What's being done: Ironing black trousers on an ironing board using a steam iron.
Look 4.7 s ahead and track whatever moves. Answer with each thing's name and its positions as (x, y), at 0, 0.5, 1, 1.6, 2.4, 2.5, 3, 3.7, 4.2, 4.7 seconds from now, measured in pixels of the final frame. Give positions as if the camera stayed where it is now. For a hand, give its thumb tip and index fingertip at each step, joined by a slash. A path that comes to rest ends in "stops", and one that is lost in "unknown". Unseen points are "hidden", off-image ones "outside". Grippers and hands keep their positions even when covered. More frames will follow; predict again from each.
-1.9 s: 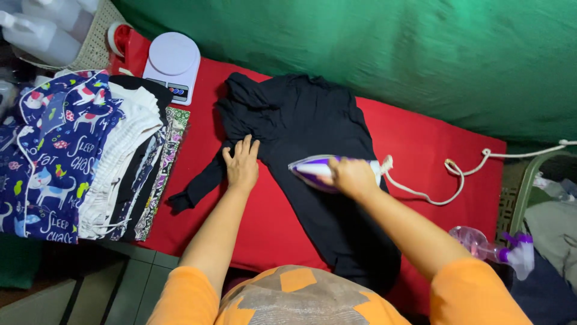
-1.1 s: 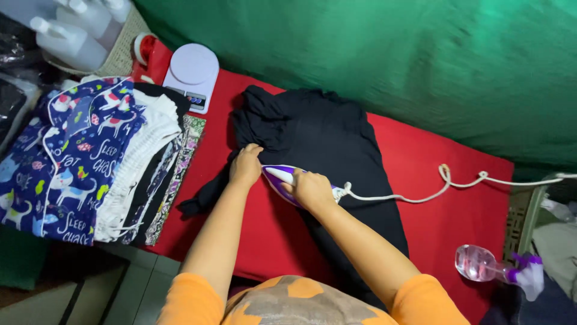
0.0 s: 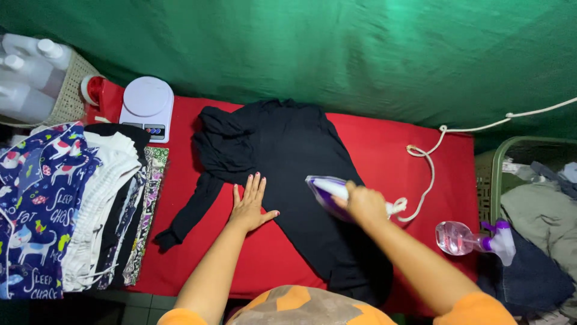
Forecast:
purple and white steam iron: (343, 197) (373, 143) (378, 147) (378, 147) (324, 237) (317, 255) (313, 160) (300, 151) (325, 169) (310, 228)
black trousers: (288, 176) (288, 176) (293, 190) (286, 208) (273, 201) stops
left hand: (276, 213)/(262, 180) (266, 224)/(277, 209) (269, 224)/(272, 219) (299, 285)/(311, 258) (257, 180)/(266, 168) (254, 175)/(264, 163) (246, 172)/(252, 156) (237, 185)/(244, 168) (244, 237)/(251, 224) (243, 234)/(241, 236)
right hand: (337, 198)/(353, 193) (360, 138)/(369, 129) (370, 220)/(373, 220) (372, 229)/(378, 226) (326, 236)/(339, 225) (313, 255)/(323, 245) (304, 154)/(320, 149) (306, 209)/(317, 197) (322, 168)/(334, 161) (305, 236)/(313, 222)

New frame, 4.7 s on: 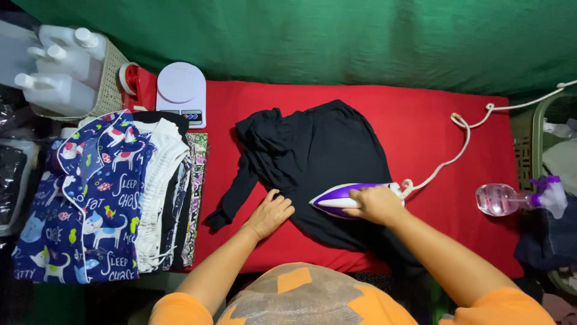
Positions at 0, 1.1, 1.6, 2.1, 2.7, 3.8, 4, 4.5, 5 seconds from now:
purple and white steam iron: (353, 200) (383, 147) (343, 205) (340, 135) (406, 154) (413, 161) stops
black trousers: (314, 167) (314, 167) (315, 169) (306, 176) (319, 181) (285, 159) (296, 146) (308, 167) (299, 161)
left hand: (289, 210)/(288, 212) (283, 213)/(288, 205) (266, 188)/(266, 181) (251, 180)/(238, 166) (235, 229)/(227, 215) (278, 200)/(274, 189) (314, 212)/(310, 202) (260, 149)/(259, 148) (266, 178)/(271, 168)
right hand: (350, 208)/(357, 195) (378, 142)/(395, 140) (341, 205)/(353, 198) (338, 131)/(347, 127) (404, 142)/(418, 144) (330, 145)/(338, 142) (317, 184)/(316, 190) (352, 225)/(360, 214) (364, 208)/(390, 188)

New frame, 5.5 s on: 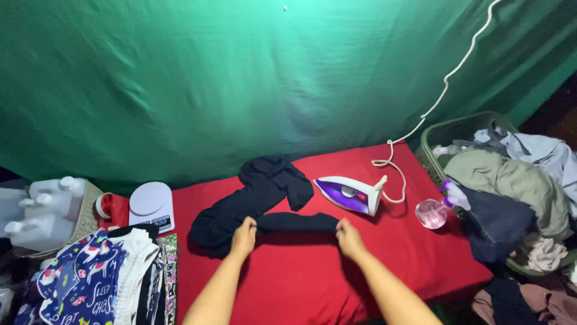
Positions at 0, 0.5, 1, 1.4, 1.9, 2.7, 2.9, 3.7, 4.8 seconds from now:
purple and white steam iron: (351, 195) (351, 195) (351, 195) (351, 195) (351, 195) (351, 195) (343, 198) (339, 187) (339, 187)
black trousers: (248, 208) (278, 194) (266, 199) (263, 208) (238, 179) (241, 265) (246, 264) (255, 268) (244, 265)
left hand: (255, 228)/(255, 224) (233, 207)/(230, 186) (171, 213)/(176, 209) (144, 235)/(142, 218) (125, 224)/(136, 202) (190, 309)/(187, 301) (236, 261)/(237, 255) (279, 239)/(279, 234) (329, 296)/(330, 291)
right hand: (340, 232)/(337, 228) (372, 176)/(370, 170) (383, 174)/(380, 169) (368, 175)/(365, 170) (367, 182)/(355, 176) (363, 240)/(361, 240) (346, 194)/(347, 192) (341, 234)/(342, 232) (376, 248)/(377, 249)

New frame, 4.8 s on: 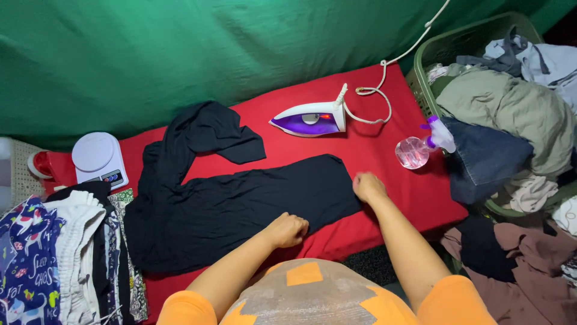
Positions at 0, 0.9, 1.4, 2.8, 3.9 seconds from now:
purple and white steam iron: (312, 120) (305, 130) (305, 190) (232, 191) (309, 206)
black trousers: (221, 208) (234, 215) (234, 215) (215, 214) (204, 212)
left hand: (300, 238)/(301, 234) (254, 176)/(249, 178) (243, 185)/(242, 180) (138, 193)/(143, 190) (175, 271)/(171, 282)
right hand: (355, 186)/(355, 186) (310, 130)/(312, 117) (300, 185)/(309, 172) (227, 196)/(223, 181) (302, 207)/(312, 197)

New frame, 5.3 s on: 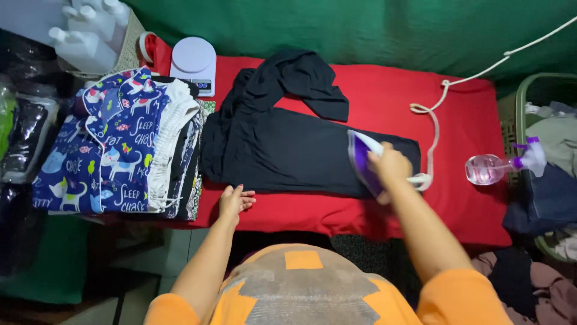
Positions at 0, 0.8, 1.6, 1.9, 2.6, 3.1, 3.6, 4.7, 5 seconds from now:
purple and white steam iron: (371, 164) (293, 187) (314, 148) (301, 110) (404, 158) (361, 186) (407, 112) (411, 115) (411, 115)
black trousers: (275, 146) (281, 143) (279, 143) (279, 143) (279, 143) (279, 143) (279, 143) (311, 157) (312, 160)
left hand: (240, 185)/(240, 188) (240, 190)/(241, 193) (293, 215)/(288, 186) (290, 216)/(287, 189) (282, 198)/(290, 188) (287, 192)/(286, 190) (290, 199)/(293, 190) (307, 200)/(312, 195) (251, 151)/(228, 139)
right hand: (368, 156)/(384, 155) (291, 188)/(297, 176) (308, 146)/(316, 135) (287, 101)/(299, 95) (397, 146)/(415, 149) (359, 185)/(371, 178) (393, 102)/(393, 96) (461, 198)/(463, 195) (399, 165)/(403, 152)

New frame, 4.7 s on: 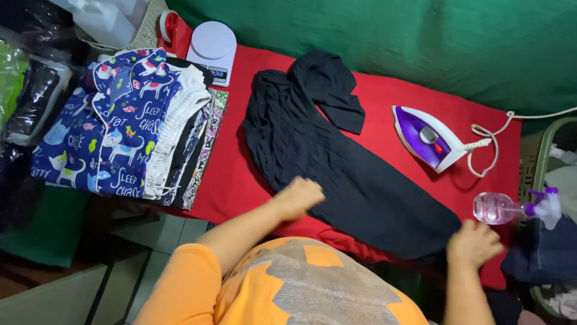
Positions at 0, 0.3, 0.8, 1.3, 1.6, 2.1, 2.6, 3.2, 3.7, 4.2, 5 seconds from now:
purple and white steam iron: (427, 139) (427, 139) (425, 138) (381, 206) (344, 160) (333, 161) (314, 152) (350, 170) (286, 184) (356, 220) (331, 199)
black trousers: (320, 162) (319, 166) (314, 159) (307, 159) (300, 156) (296, 159) (291, 162) (296, 157) (304, 152) (305, 159) (300, 150)
left hand: (311, 205)/(316, 201) (261, 146)/(240, 129) (267, 155)/(271, 137) (256, 134)/(242, 122) (243, 125)/(235, 119) (238, 150)/(230, 143) (233, 155)/(225, 148) (247, 179)/(240, 181) (236, 181)/(233, 183) (232, 188)/(234, 184) (265, 196)/(265, 177)
right hand: (464, 231)/(466, 228) (407, 187)/(413, 175) (425, 143)/(441, 127) (386, 198)/(401, 192) (346, 164)/(355, 153) (333, 160)/(341, 147) (312, 151)/(317, 138) (344, 170)/(352, 157) (278, 182)/(288, 172) (350, 221)/(358, 209) (330, 204)/(330, 187)

